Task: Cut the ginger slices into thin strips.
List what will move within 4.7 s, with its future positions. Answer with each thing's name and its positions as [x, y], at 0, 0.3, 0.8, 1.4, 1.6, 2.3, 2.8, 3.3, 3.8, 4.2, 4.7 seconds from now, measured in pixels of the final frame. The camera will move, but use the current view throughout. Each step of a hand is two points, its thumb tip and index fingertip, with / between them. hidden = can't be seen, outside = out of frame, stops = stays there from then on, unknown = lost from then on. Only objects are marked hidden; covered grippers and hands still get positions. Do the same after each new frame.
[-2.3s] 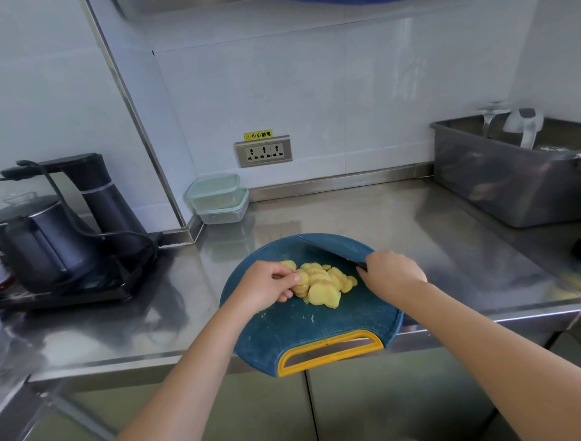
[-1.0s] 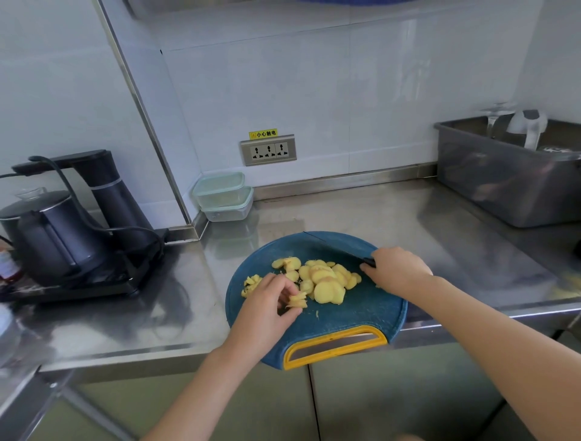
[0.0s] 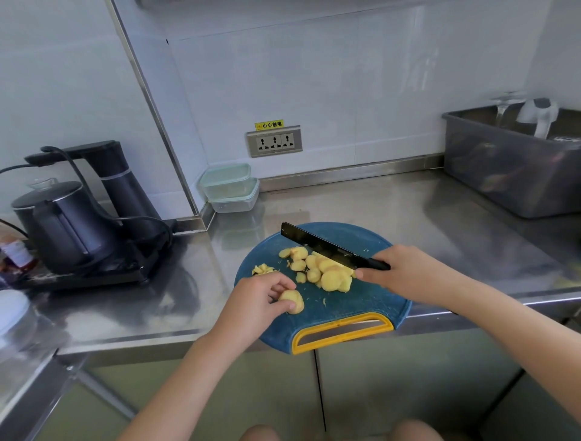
black kitchen knife: [343, 256] [345, 258] [346, 253] [341, 254] [340, 257] [341, 270] [352, 303] [341, 309] [341, 307] [343, 308] [336, 312]
small stack of ginger slices: [291, 301] [294, 304] [292, 301] [293, 303] [292, 301] [293, 303] [298, 305] stops
left hand: [295, 303]/[299, 288] [301, 293]/[309, 289] [310, 262]/[311, 258] [291, 301]/[293, 291] [289, 294]/[290, 289] [304, 305]/[305, 281] [309, 309]/[299, 295] [309, 311]/[300, 296] [304, 309]/[305, 305] [305, 310]/[304, 308] [305, 309]/[301, 313]
right hand: [353, 270]/[380, 282] [353, 271]/[378, 284] [353, 267]/[376, 280] [350, 269]/[376, 284] [349, 271]/[374, 287] [350, 287]/[371, 300] [358, 292]/[399, 326] [349, 300]/[375, 329] [353, 304]/[390, 332] [355, 303]/[393, 335] [349, 315]/[389, 344]

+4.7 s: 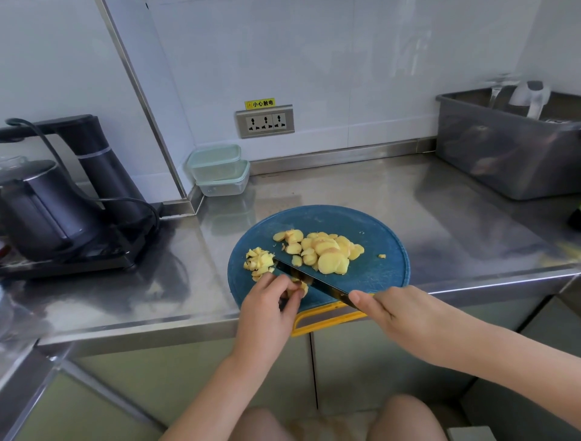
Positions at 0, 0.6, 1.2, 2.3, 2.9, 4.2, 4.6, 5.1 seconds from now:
black kitchen knife: [337, 293] [329, 290] [324, 291] [343, 294] [341, 299] [334, 302] [358, 313] [349, 311]
right hand: [351, 295]/[390, 323] [345, 282]/[379, 316] [337, 281]/[357, 313] [348, 287]/[387, 328] [350, 291]/[383, 328] [363, 284]/[367, 305] [361, 304]/[410, 347] [350, 303]/[397, 347]

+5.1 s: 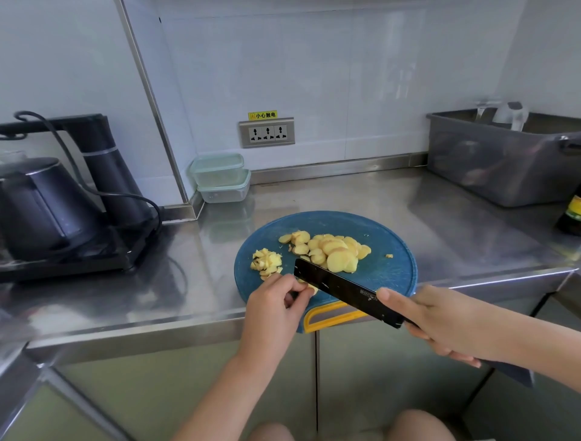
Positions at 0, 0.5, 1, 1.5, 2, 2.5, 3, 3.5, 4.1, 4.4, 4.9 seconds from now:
black kitchen knife: [367, 301] [362, 295] [354, 287] [350, 294] [342, 295] [360, 302] [357, 295] [353, 299] [350, 300] [350, 300] [344, 293]
right hand: [369, 290]/[415, 337] [379, 282]/[409, 311] [359, 275]/[415, 315] [353, 287]/[401, 323] [368, 275]/[382, 296] [362, 289]/[409, 331] [364, 284]/[410, 328] [358, 291]/[398, 337] [358, 294]/[403, 331] [358, 290]/[397, 333] [356, 277]/[383, 308]

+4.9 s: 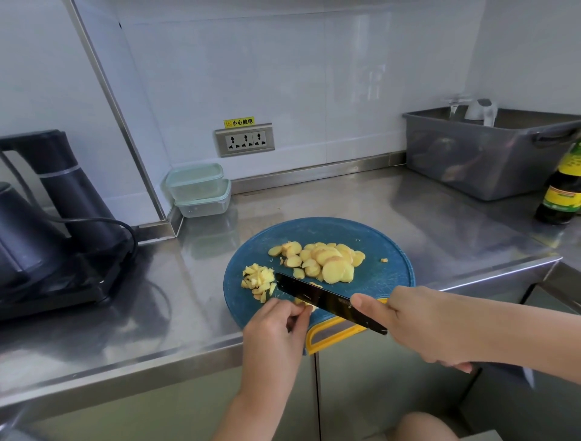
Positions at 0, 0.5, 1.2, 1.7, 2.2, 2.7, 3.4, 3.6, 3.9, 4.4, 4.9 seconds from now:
black kitchen knife: [345, 308] [353, 313] [335, 311] [351, 320] [362, 310] [352, 319] [345, 316] [352, 320] [354, 322] [339, 317] [367, 329]
right hand: [356, 290]/[388, 322] [360, 296]/[417, 330] [338, 308]/[373, 342] [362, 303]/[399, 348] [367, 298]/[417, 344] [358, 304]/[398, 351] [351, 298]/[390, 341] [358, 309]/[392, 348] [356, 304]/[405, 350] [343, 302]/[384, 348] [373, 327]/[411, 373]

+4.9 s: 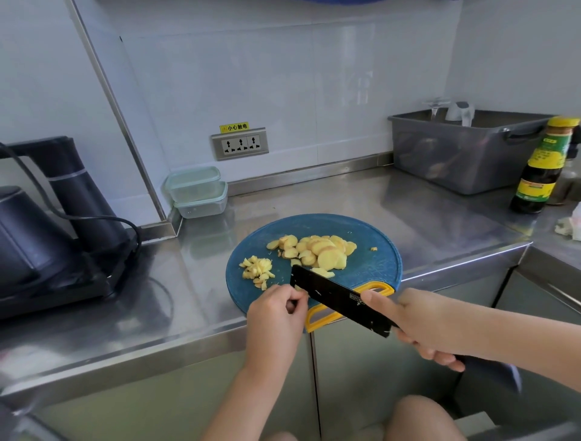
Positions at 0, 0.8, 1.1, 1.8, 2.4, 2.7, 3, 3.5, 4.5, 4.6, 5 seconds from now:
black kitchen knife: [356, 307] [362, 307] [365, 305] [356, 302] [356, 302] [354, 305] [352, 303] [364, 293] [366, 273] [377, 261] [396, 265]
small stack of ginger slices: [299, 289] [300, 289] [302, 289] [302, 291] [302, 292] [302, 292] [300, 292] [297, 281] [290, 257] [293, 260] [303, 266]
left hand: [305, 298]/[304, 305] [304, 298]/[303, 304] [304, 299]/[304, 302] [307, 300]/[305, 302] [307, 301]/[304, 304] [306, 303]/[304, 306] [304, 302]/[304, 306] [301, 283]/[293, 278] [292, 262]/[298, 257] [298, 262]/[300, 259] [303, 263]/[307, 255]
right hand: [361, 304]/[395, 344] [368, 291]/[407, 335] [360, 295]/[403, 331] [361, 287]/[403, 332] [359, 294]/[394, 335] [365, 288]/[389, 333] [363, 286]/[384, 319] [372, 277]/[409, 325] [369, 255]/[413, 309] [381, 246]/[424, 299] [400, 248]/[444, 301]

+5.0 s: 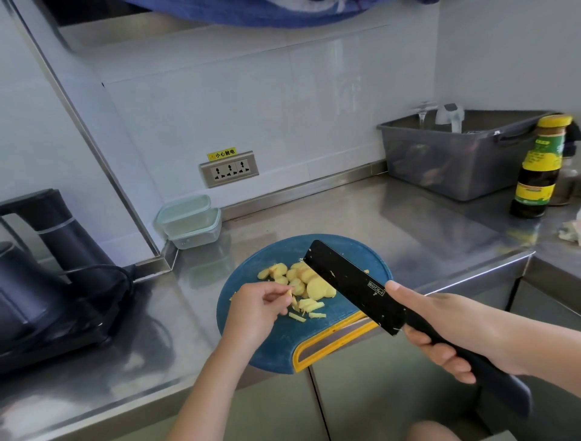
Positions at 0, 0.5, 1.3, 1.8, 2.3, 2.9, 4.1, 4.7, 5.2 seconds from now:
black kitchen knife: [376, 303] [354, 317] [364, 308] [355, 319] [338, 347] [335, 330] [330, 337] [328, 339] [350, 329]
small stack of ginger slices: [291, 298] [289, 311] [285, 334] [287, 334] [286, 334] [290, 331] [291, 332] [293, 331] [296, 327]
left hand: [291, 296]/[294, 286] [289, 344]/[291, 330] [297, 307]/[294, 301] [287, 328]/[285, 329] [285, 329]/[276, 341] [288, 334]/[290, 342] [287, 336]/[289, 341] [288, 335]/[290, 341] [292, 327]/[291, 340]
right hand: [379, 285]/[428, 342] [360, 306]/[399, 356] [364, 298]/[415, 345] [357, 311]/[410, 357] [339, 334]/[395, 382] [336, 320]/[392, 356] [330, 327]/[384, 363] [315, 336]/[377, 376] [350, 318]/[402, 359]

